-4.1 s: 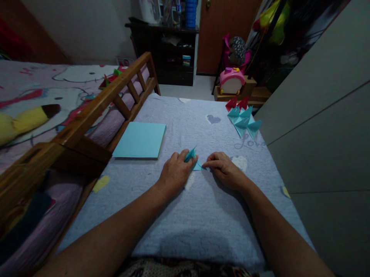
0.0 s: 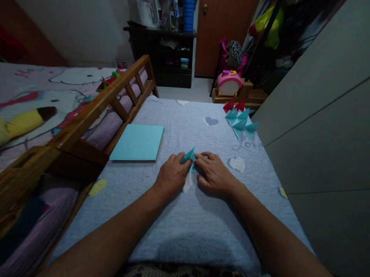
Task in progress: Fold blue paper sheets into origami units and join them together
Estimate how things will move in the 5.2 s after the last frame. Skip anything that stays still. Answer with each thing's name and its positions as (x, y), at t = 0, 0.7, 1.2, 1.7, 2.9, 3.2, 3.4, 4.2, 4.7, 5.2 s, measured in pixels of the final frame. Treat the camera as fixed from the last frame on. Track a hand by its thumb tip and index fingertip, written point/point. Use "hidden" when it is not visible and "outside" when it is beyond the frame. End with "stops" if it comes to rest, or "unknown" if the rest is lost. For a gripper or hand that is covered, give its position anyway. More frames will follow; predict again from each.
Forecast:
folded light blue paper: (190, 158) (191, 162) (191, 162) (190, 163) (192, 165) (191, 168) (192, 169) (192, 169) (194, 170) (189, 162)
left hand: (186, 167)/(190, 165) (186, 167)/(191, 164) (183, 168)/(192, 164) (185, 168)/(193, 164) (183, 180)/(191, 176) (185, 173)/(191, 157) (185, 170)/(191, 158) (191, 181)/(194, 163) (188, 172)/(194, 165) (184, 159)/(184, 156)
right hand: (199, 176)/(193, 168) (208, 178)/(203, 182) (201, 170)/(192, 161) (197, 168)/(193, 163) (207, 173)/(192, 163) (205, 175)/(189, 165) (203, 174)/(189, 163) (202, 165)/(195, 160) (205, 162)/(202, 164) (204, 180)/(194, 156)

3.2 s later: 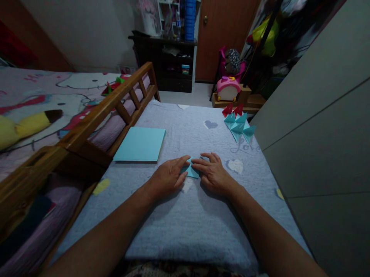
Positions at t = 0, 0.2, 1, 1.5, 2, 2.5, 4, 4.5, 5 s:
folded light blue paper: (191, 169) (192, 170) (192, 170) (194, 171) (189, 163) (192, 161) (190, 161) (189, 163) (188, 165)
left hand: (185, 173)/(191, 159) (185, 171)/(191, 160) (191, 182)/(194, 164) (188, 173)/(194, 166) (184, 160)/(184, 157) (196, 172)/(193, 158) (188, 169)/(185, 161) (186, 168)/(182, 160) (187, 169)/(186, 159)
right hand: (204, 177)/(189, 167) (202, 175)/(189, 165) (201, 166)/(195, 162) (204, 163)/(201, 165) (204, 180)/(194, 158) (198, 169)/(200, 158) (200, 167)/(199, 162) (200, 167)/(199, 165) (198, 170)/(197, 168)

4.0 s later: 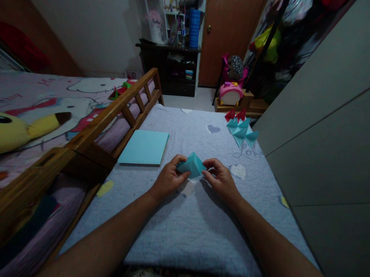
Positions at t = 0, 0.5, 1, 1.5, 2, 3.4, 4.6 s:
folded light blue paper: (193, 165) (191, 168) (191, 169) (195, 178) (197, 177) (194, 179) (195, 185)
left hand: (190, 173)/(188, 165) (188, 172)/(185, 164) (189, 173)/(188, 163) (195, 182)/(194, 167) (198, 183)/(190, 156) (200, 180)/(193, 175) (201, 187)/(195, 181)
right hand: (203, 171)/(202, 167) (203, 172)/(201, 169) (201, 175)/(200, 172) (200, 172)/(197, 171) (201, 169)/(204, 173) (200, 173)/(201, 174) (206, 174)/(205, 178)

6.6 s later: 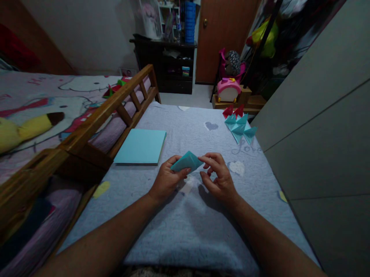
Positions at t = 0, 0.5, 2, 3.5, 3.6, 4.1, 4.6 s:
left hand: (193, 169)/(186, 165) (193, 172)/(190, 168) (191, 174)/(194, 170) (192, 171)/(194, 172) stops
right hand: (203, 173)/(197, 159) (201, 175)/(196, 158) (199, 172)/(194, 171) (202, 168)/(201, 167) stops

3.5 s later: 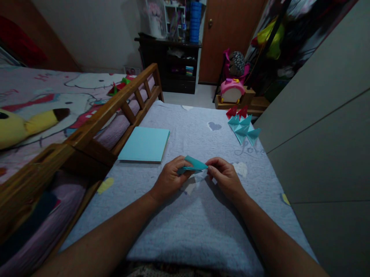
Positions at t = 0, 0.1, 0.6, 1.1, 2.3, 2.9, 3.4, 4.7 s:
folded light blue paper: (194, 165) (194, 166) (194, 165) (194, 167) (194, 171) (195, 175) stops
left hand: (196, 170)/(197, 172) (196, 171)/(198, 172) (195, 171)/(196, 172) (194, 172)/(199, 173) (194, 178)/(198, 180) (194, 181)/(196, 183) (192, 181)/(199, 184) (196, 182)/(199, 183)
right hand: (206, 168)/(205, 167) (205, 169)/(205, 167) (206, 170)/(204, 168) (207, 169)/(203, 168) (200, 175)/(199, 172) (197, 178)/(200, 176) (197, 181)/(200, 178) (200, 171)/(199, 175)

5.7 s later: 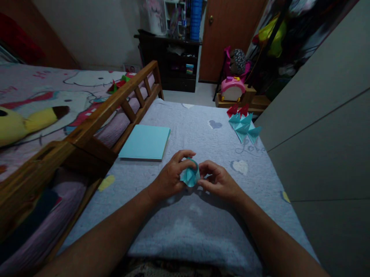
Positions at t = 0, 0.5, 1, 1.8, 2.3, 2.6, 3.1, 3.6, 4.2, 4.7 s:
folded light blue paper: (190, 174) (201, 168) stops
left hand: (191, 178)/(197, 171) (194, 177)/(198, 162) (201, 169)/(199, 160) (202, 173)/(201, 169) (199, 172)/(208, 164) (199, 175)/(208, 162) (197, 174)/(197, 174) (200, 176)/(205, 171) (200, 174)/(198, 174) (197, 174)/(198, 175)
right hand: (197, 183)/(196, 174) (199, 178)/(200, 160) (198, 175)/(199, 163) (201, 178)/(196, 169) (203, 178)/(198, 172) (203, 178)/(199, 173) (207, 176)/(203, 173) (206, 177)/(200, 170) (207, 176)/(201, 168) (210, 171)/(208, 172)

